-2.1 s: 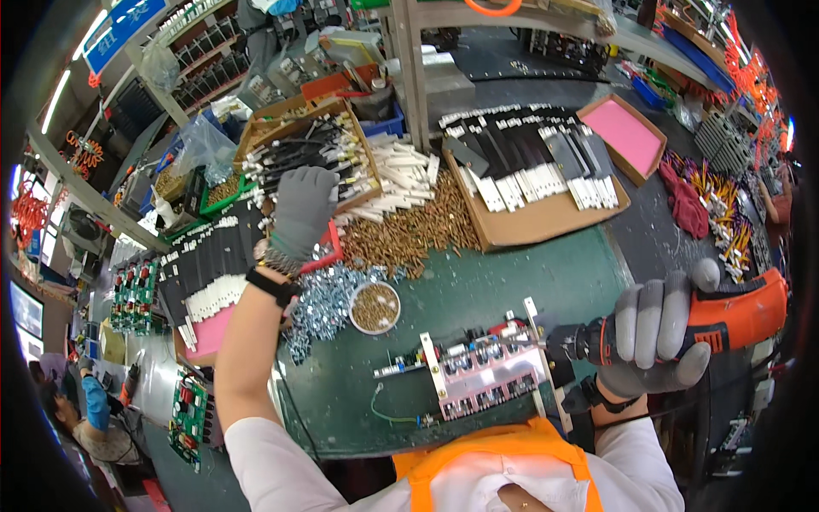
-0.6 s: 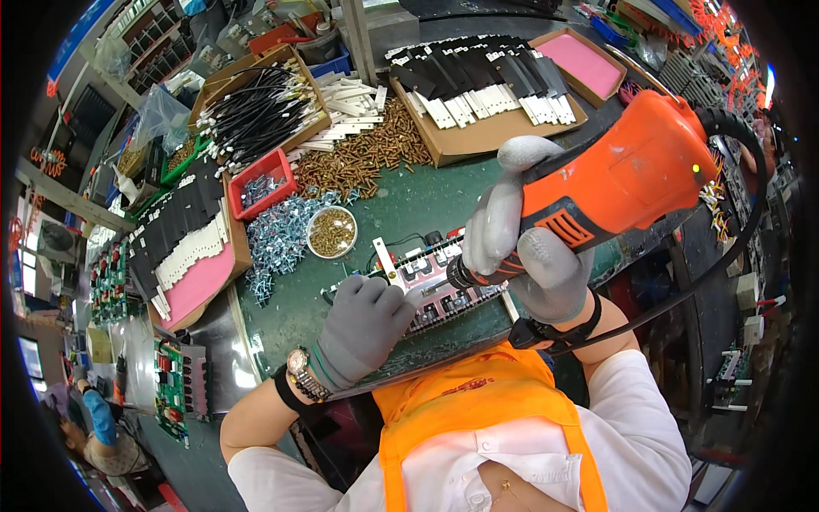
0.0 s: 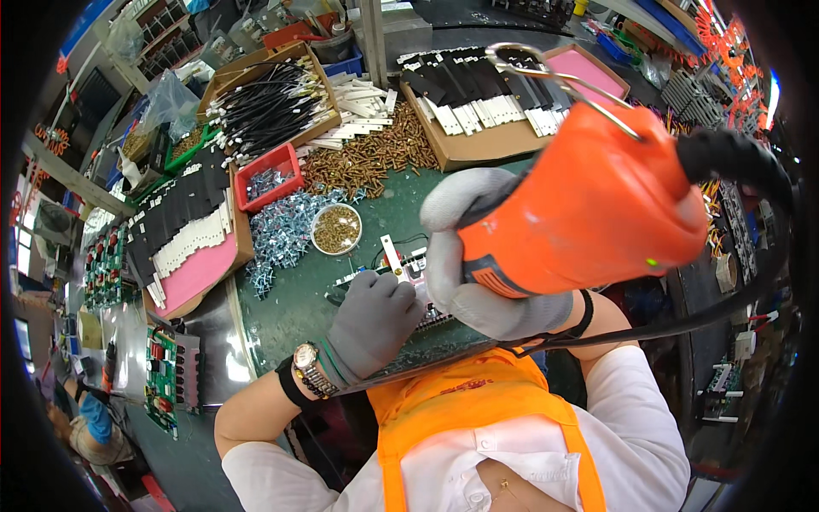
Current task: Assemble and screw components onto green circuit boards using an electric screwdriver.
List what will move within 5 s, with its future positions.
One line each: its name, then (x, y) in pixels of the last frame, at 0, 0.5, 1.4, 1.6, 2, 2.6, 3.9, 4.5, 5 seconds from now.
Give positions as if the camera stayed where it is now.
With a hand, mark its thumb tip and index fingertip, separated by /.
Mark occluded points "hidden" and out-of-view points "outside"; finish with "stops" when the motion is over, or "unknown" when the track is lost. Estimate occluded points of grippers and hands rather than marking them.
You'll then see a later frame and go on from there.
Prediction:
orange electric screwdriver: (569, 218) (529, 193) (532, 200) (679, 214) (555, 231) (570, 223) stops
circuit board assembly with white brackets: (420, 288) (418, 290) (414, 294) (450, 284) (449, 279) (617, 317) (727, 353) stops
green circuit board assembly with heat sink: (171, 374) (171, 374) (171, 374) (171, 374) (171, 374) (171, 374) (171, 374) (174, 373) (226, 380)
left hand: (413, 316)/(414, 309) (410, 315)/(411, 310) (412, 316)/(420, 305) (402, 320)/(414, 301) (383, 352)/(371, 325) (481, 247)/(477, 215) (263, 318)/(249, 302) (190, 390)/(181, 388) (255, 408)/(229, 398)
right hand: (457, 307)/(432, 202) (424, 281)/(410, 218) (473, 300)/(465, 177) (649, 292)/(585, 120) (552, 250)/(542, 222) (619, 298)/(620, 290) (711, 321)/(715, 313) (532, 265)/(528, 237) (539, 263)/(535, 233)

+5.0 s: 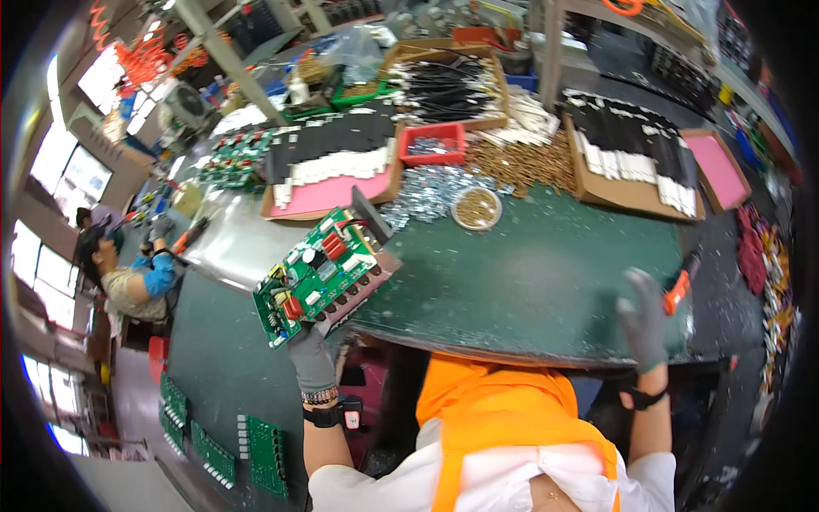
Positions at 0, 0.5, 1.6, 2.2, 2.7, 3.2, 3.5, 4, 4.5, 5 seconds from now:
orange electric screwdriver: (681, 283) (681, 283) (681, 283) (681, 283) (681, 283) (684, 276) (693, 305) (660, 356) (611, 404) (560, 405)
green circuit board assembly with heat sink: (326, 273) (532, 266) (543, 256) (541, 272) (533, 264) stops
left hand: (329, 316)/(309, 298) (496, 305)/(489, 285) (517, 314)/(534, 256) (529, 286)/(534, 232) (477, 204)/(474, 182) (426, 216)/(416, 214) (396, 220)/(396, 219) (495, 174)/(497, 170) (487, 211)/(494, 202) (497, 240)/(504, 238)
right hand: (624, 308)/(630, 278) (574, 315)/(585, 292) (564, 308)/(560, 259) (550, 282)/(553, 237) (605, 266)/(624, 228) (668, 289)/(695, 270) (690, 312)/(677, 288) (659, 341)/(631, 342) (573, 412)/(584, 344) (512, 425)/(524, 376)

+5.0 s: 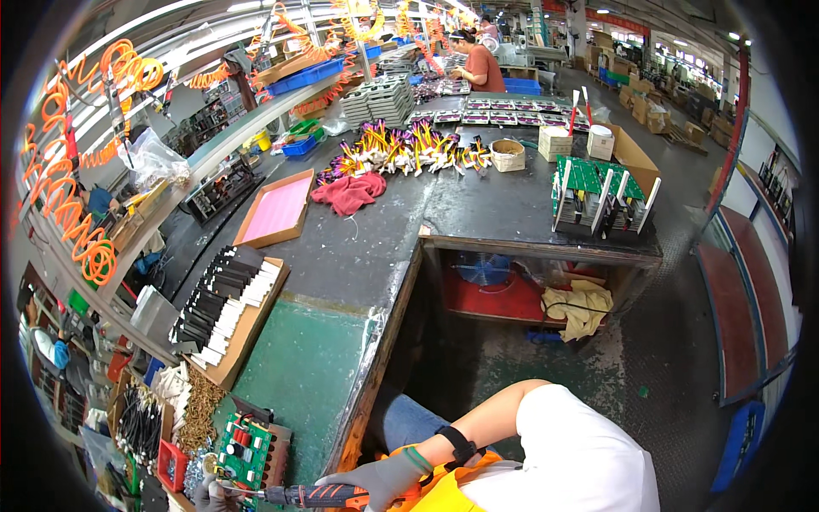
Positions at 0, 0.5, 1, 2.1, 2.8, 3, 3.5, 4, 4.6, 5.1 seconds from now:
orange electric screwdriver: (335, 494) (351, 503) (372, 477) (369, 483) (360, 494) (358, 494) (362, 495) (357, 497) (366, 467) (347, 434)
green circuit board assembly with heat sink: (252, 451) (252, 451) (258, 450) (256, 455) (252, 454) (252, 454) (251, 454) (252, 455) (253, 463) (256, 468)
small screw with metal clip: (230, 488) (238, 493) (257, 443) (274, 462) (271, 462) (269, 462) (272, 461) (273, 462) hidden hidden
left hand: (209, 483)/(213, 475) (229, 489)/(228, 481) (276, 474)/(226, 432) (271, 465)/(234, 430) (268, 463)/(236, 431) (269, 462)/(237, 431) (268, 461)/(238, 431) (269, 461)/(239, 431) (254, 472)/(222, 447) (285, 479)/(246, 462)
right hand: outside/(327, 502) outside/(332, 509) (417, 507)/(382, 465) (401, 504)/(379, 480) outside/(389, 502) outside/(385, 501) outside/(380, 500) outside/(381, 507) (409, 492)/(383, 474) (375, 421)/(354, 440)

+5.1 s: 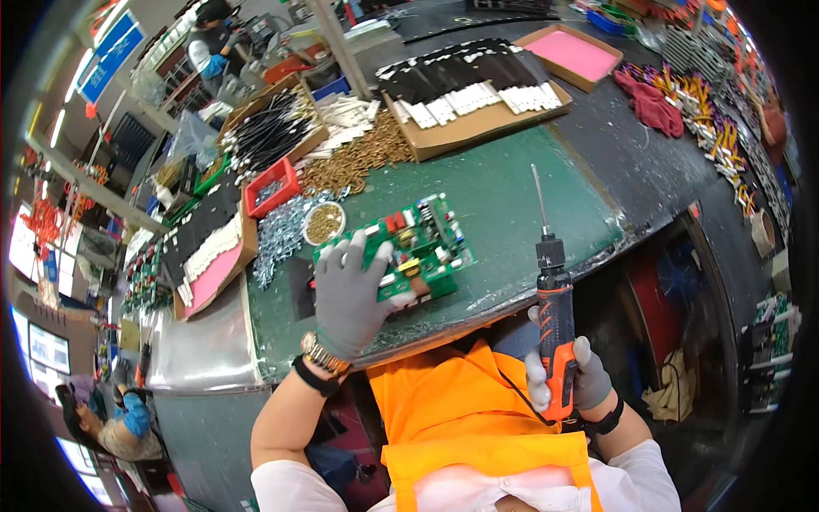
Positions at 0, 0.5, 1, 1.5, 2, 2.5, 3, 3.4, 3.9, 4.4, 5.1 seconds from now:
orange electric screwdriver: (555, 326) (494, 338) (514, 344) (460, 361) (471, 371) (468, 373) (496, 370) (470, 367) (469, 368) (463, 370) (454, 373)
green circuit board assembly with heat sink: (390, 260) (381, 229) (382, 229) (382, 229) (382, 229) (382, 229) (392, 224) stops
small screw with metal clip: hidden hidden hidden hidden (358, 281) (353, 280) (404, 258) (387, 267) stops
left hand: (410, 294)/(389, 246) (424, 249)/(390, 210) (298, 269)/(296, 264) (270, 257)/(275, 251) (348, 280)/(357, 262) (347, 285)/(352, 268) (379, 274)/(370, 216) (379, 281)/(372, 207) (377, 274)/(372, 209) (374, 263)/(369, 207) (371, 259)/(370, 205)
right hand: (589, 339)/(529, 325) (538, 375)/(474, 334) (534, 392)/(493, 338) (475, 416)/(456, 356) (471, 428)/(465, 363) (475, 427)/(465, 364) (495, 419)/(489, 365) (468, 412)/(465, 366) (469, 410)/(463, 365) (463, 411)/(456, 374) (449, 415)/(451, 387)

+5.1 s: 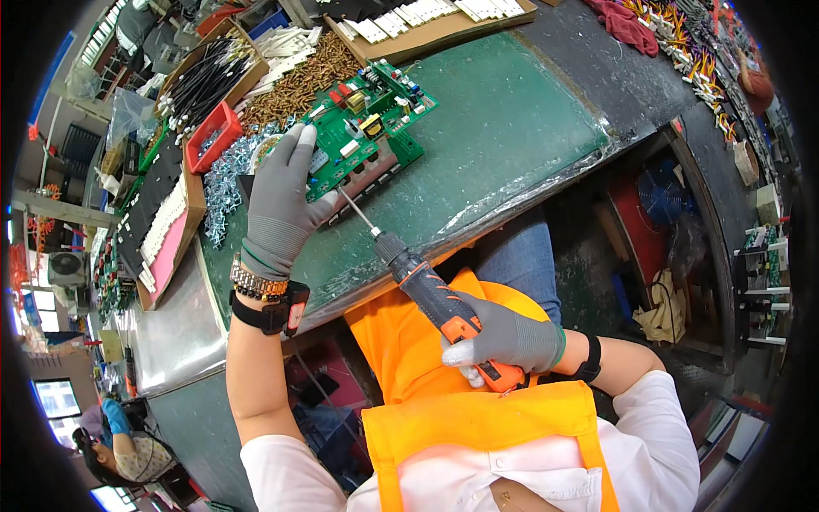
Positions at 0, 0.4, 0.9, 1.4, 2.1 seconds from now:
orange electric screwdriver: (442, 307) (438, 309) (435, 310) (439, 307) (630, 111)
green circuit board assembly with heat sink: (346, 138) (345, 137) (347, 138) (345, 137) (340, 176)
left hand: (324, 190)/(313, 127) (323, 193)/(313, 127) (322, 191)/(315, 129) (326, 190)/(315, 130) (337, 154)/(326, 146)
right hand: (445, 360)/(441, 324) (439, 364)/(440, 329) (437, 359)/(432, 331) (449, 352)/(428, 323) (643, 156)/(620, 74)

